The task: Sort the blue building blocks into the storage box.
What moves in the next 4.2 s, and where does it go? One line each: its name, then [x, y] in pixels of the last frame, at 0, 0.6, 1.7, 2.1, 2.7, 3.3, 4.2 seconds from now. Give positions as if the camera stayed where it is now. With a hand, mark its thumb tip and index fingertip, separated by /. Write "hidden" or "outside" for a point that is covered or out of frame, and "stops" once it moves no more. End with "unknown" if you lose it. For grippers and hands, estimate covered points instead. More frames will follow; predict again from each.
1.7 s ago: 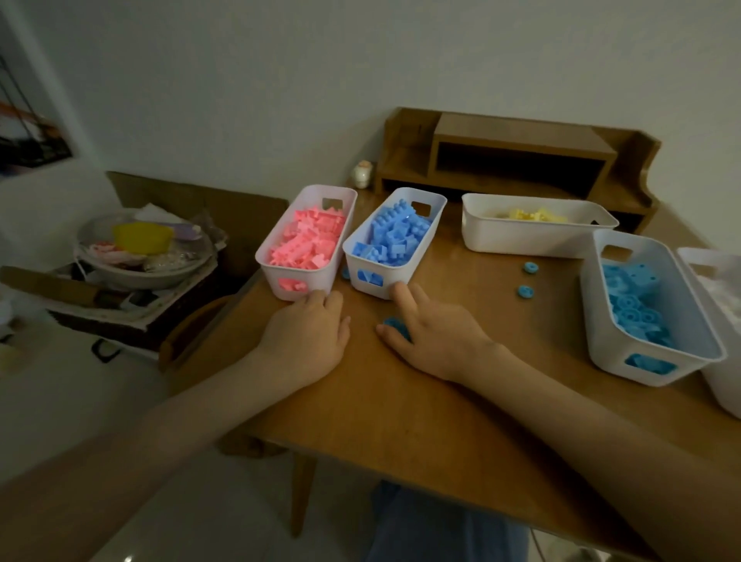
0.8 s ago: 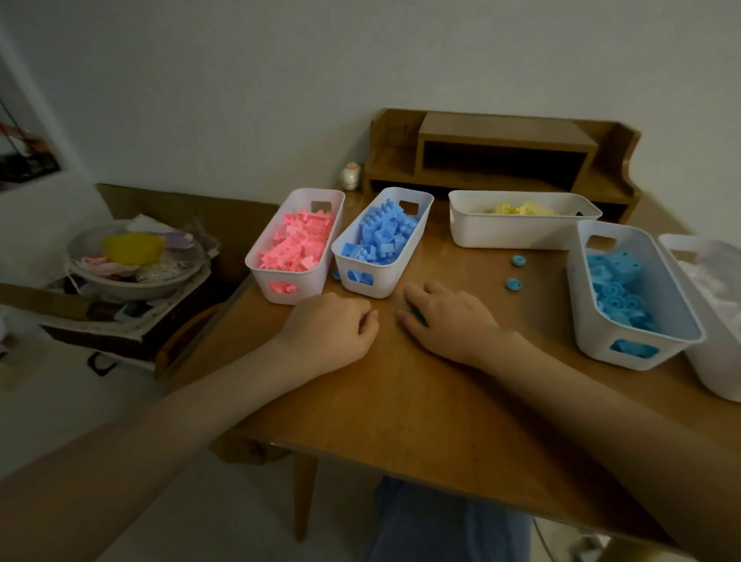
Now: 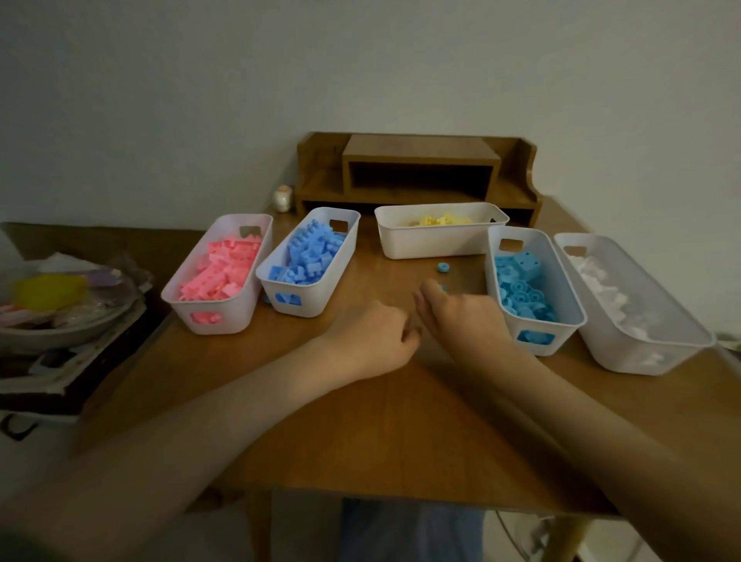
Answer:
round teal block: [415, 341] [473, 350] [469, 349] [468, 349] hidden hidden hidden
left hand: [422, 323]/[401, 341] [521, 221]/[517, 248] [455, 287]/[454, 252] [458, 281]/[453, 271] [499, 224]/[492, 217] [556, 269]/[542, 248] [272, 177]/[270, 174]
right hand: [412, 292]/[430, 305] [533, 255]/[524, 250] [460, 334]/[447, 308] [457, 346]/[450, 324] [520, 263]/[517, 252] [563, 249]/[553, 239] [292, 181]/[292, 176]

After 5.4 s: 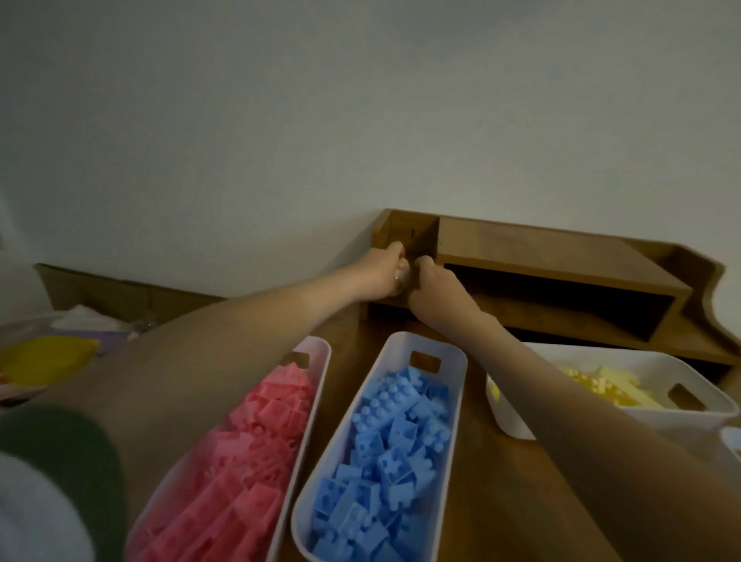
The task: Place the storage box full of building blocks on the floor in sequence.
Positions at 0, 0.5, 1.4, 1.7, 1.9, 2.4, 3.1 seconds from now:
white box of pink blocks: [237, 463] [237, 463] [229, 545] [230, 549] outside outside outside
left hand: [408, 277]/[402, 255] [361, 307]/[361, 296] [151, 542]/[141, 458] outside outside outside outside
right hand: [420, 290]/[414, 265] [371, 308]/[366, 284] outside/[206, 527] outside/[216, 529] outside/[217, 539] outside outside

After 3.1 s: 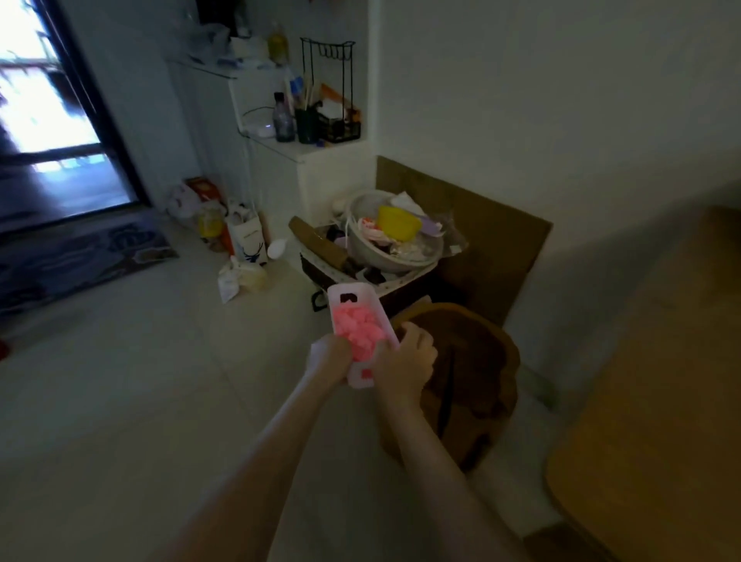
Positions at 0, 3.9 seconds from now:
white box of pink blocks: [361, 331] [554, 456]
left hand: [350, 339]/[355, 350] outside
right hand: [385, 338]/[404, 322] outside

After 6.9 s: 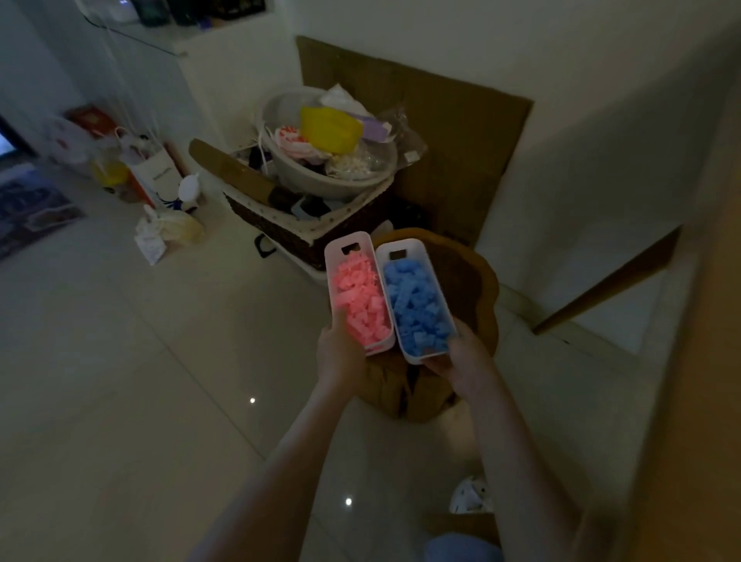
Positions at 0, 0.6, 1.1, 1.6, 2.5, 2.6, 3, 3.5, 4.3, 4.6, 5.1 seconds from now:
white box of pink blocks: [359, 294] [345, 299] [331, 287] [331, 287] [331, 287] [331, 287] [331, 287] [331, 287] [331, 287] [331, 287] [342, 295]
white box of blue blocks: [415, 300] [397, 295] [406, 306] stops
white box of yellow blocks: outside outside outside outside outside outside outside [689, 146] [352, 259] [435, 253] [460, 283]
left hand: [357, 321]/[350, 300] [341, 341]/[310, 296] [296, 309]/[295, 296] [540, 274]/[536, 292] outside outside unknown
right hand: [432, 322]/[430, 313] [410, 326]/[434, 319] [299, 325]/[297, 317] unknown

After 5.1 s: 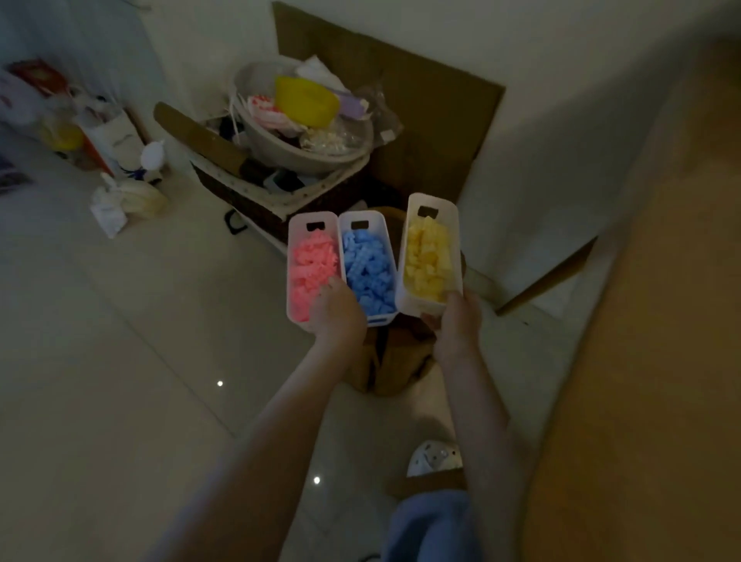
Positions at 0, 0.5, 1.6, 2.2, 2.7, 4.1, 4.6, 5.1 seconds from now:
white box of pink blocks: [314, 268] [310, 266] [323, 294] stops
white box of yellow blocks: [430, 257] [413, 277] [438, 292] stops
white box of teal blocks: hidden hidden hidden hidden hidden [58, 279] [329, 274] [386, 248]
left hand: [350, 296]/[335, 278] [339, 302]/[331, 287] [187, 301]/[196, 275] outside unknown
right hand: [445, 292]/[444, 277] [430, 303]/[427, 296] [214, 345]/[210, 302] outside unknown

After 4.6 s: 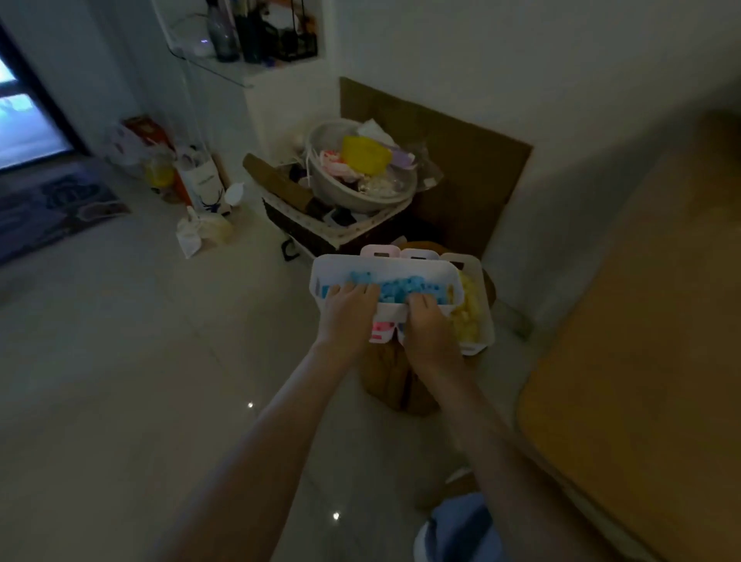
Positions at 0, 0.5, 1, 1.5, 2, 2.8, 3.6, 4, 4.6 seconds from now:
white box of teal blocks: [387, 286] [430, 270] [417, 258] [418, 259] [416, 270] stops
left hand: [376, 304]/[374, 290] [418, 287]/[418, 276] [405, 276]/[404, 260] [398, 287]/[399, 256] [300, 292]/[300, 279] outside unknown
right hand: [400, 314]/[407, 295] [447, 297]/[451, 278] [433, 304]/[441, 265] [412, 292]/[430, 267] [303, 314]/[301, 274] outside unknown

